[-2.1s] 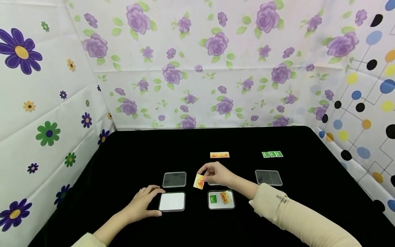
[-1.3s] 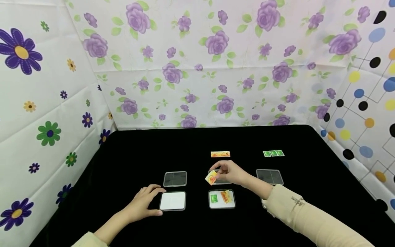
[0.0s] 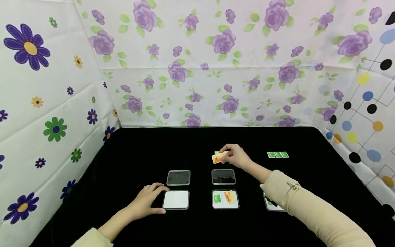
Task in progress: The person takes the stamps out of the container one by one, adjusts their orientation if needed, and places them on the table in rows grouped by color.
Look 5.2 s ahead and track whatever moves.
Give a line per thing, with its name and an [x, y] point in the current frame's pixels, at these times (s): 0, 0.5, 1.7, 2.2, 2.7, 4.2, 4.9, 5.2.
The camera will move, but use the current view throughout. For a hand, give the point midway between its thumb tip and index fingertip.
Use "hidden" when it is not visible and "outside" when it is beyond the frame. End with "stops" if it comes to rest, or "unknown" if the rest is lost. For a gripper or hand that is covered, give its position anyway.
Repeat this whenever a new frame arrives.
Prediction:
orange and yellow stamp: [217, 158] [214, 153] [207, 148] [208, 152] stops
right hand: [218, 155] [215, 149] [207, 145] [208, 149] [209, 152] stops

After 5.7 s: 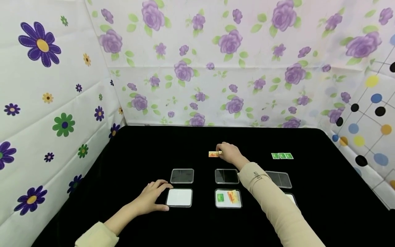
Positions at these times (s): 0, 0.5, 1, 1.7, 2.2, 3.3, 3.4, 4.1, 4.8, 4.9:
left hand: [169, 196] [169, 195] [170, 195] [176, 189] [200, 185] [217, 196] stops
right hand: [215, 153] [219, 155] [224, 157] [230, 162] [232, 170] [226, 185] [226, 186] [222, 192] [219, 195] [219, 195]

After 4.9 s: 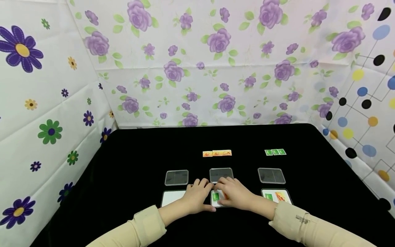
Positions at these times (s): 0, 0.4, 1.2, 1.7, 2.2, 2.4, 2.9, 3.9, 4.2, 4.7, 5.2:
small green stamp: [215, 197] [215, 197] [215, 196] [215, 196] [214, 198] [214, 198] [214, 199] [219, 195] [223, 191] [232, 183] [241, 173]
right hand: [213, 194] [213, 195] [213, 195] [213, 195] [213, 196] [213, 197] [213, 197] [217, 190] [221, 187] [231, 179] [240, 170]

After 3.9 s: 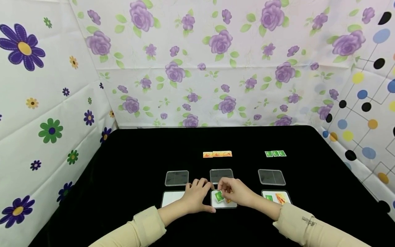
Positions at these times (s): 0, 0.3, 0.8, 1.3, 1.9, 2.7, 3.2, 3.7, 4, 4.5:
small green stamp: [219, 196] [223, 192] [233, 184] [242, 174] [255, 161] [261, 153] stops
right hand: [218, 191] [222, 188] [231, 180] [241, 171] [253, 158] [258, 149] [261, 148] stops

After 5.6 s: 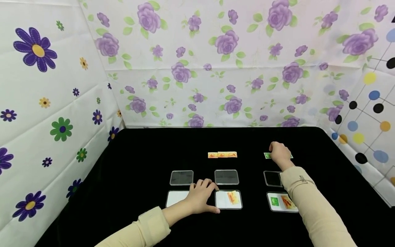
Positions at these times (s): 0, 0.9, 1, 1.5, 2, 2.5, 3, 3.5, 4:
right hand: [268, 151] [267, 153] [267, 153] [267, 154] [263, 156] [259, 160] [248, 166] [241, 177] [238, 186]

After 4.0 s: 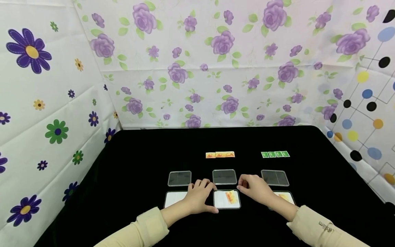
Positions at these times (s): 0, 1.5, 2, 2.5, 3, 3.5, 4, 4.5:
orange and yellow stamp: [231, 198] [231, 198] [231, 196] [231, 197] [231, 196] [230, 199] [233, 196] [238, 186]
right hand: [235, 186] [229, 196] [228, 196] [229, 195] [229, 195] [227, 194] [228, 190] [234, 181]

